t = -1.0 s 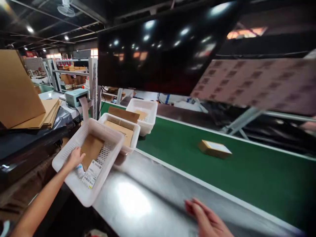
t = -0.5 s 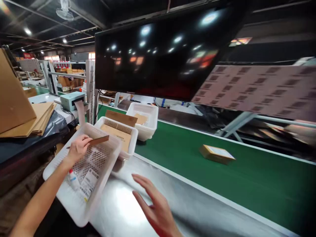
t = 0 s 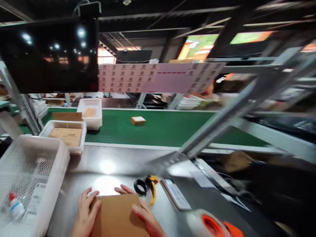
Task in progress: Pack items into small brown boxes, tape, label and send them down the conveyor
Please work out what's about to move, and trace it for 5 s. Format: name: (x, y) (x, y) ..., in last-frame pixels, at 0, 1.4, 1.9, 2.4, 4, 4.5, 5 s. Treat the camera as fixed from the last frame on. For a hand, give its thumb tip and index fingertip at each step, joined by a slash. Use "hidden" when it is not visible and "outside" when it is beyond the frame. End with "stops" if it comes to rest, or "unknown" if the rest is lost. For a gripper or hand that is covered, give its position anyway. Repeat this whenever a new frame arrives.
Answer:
small brown cardboard box: (118, 216) (104, 201) (103, 208) (104, 209) (94, 219) (91, 224) (94, 228)
orange tape dispenser: (213, 225) (213, 225) (175, 215) (138, 204) (100, 204) (97, 207) (94, 209)
left hand: (97, 198)/(97, 189) (94, 191)/(95, 183) (92, 201)/(95, 191) (94, 206)/(97, 194) (92, 193)/(92, 199) (88, 200)/(89, 206) (91, 209)/(92, 206)
right hand: (137, 204)/(124, 189) (115, 194)/(108, 189) unknown

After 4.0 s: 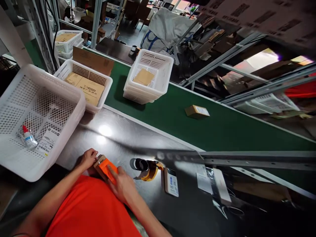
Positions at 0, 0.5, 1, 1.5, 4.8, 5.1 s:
orange tape dispenser: (106, 169) (103, 170) (100, 169) (103, 170) (121, 153) (121, 153)
small white bottle with red cap: (29, 138) (29, 138) (29, 138) (29, 138) (101, 171) (98, 167)
left hand: (98, 151)/(97, 155) (93, 155)/(92, 159) (93, 160)/(94, 157) unknown
right hand: (110, 179)/(108, 166) (108, 181)/(103, 167) (105, 178)/(102, 169) (106, 179)/(107, 173) (108, 177)/(103, 171) (105, 173)/(100, 168)

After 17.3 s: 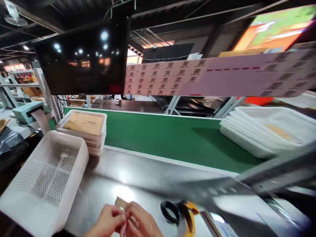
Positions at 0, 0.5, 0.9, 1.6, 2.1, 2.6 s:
white shipping label: (123, 228) outside outside outside (134, 229) (127, 223)
left hand: (130, 216)/(126, 220) (130, 235)/(130, 236) outside (107, 214)/(107, 218) (105, 220)/(110, 222) (106, 227)/(113, 231)
right hand: (128, 218)/(127, 223) outside outside (150, 235)/outside (137, 212)/(140, 206) (134, 212)/(133, 204)

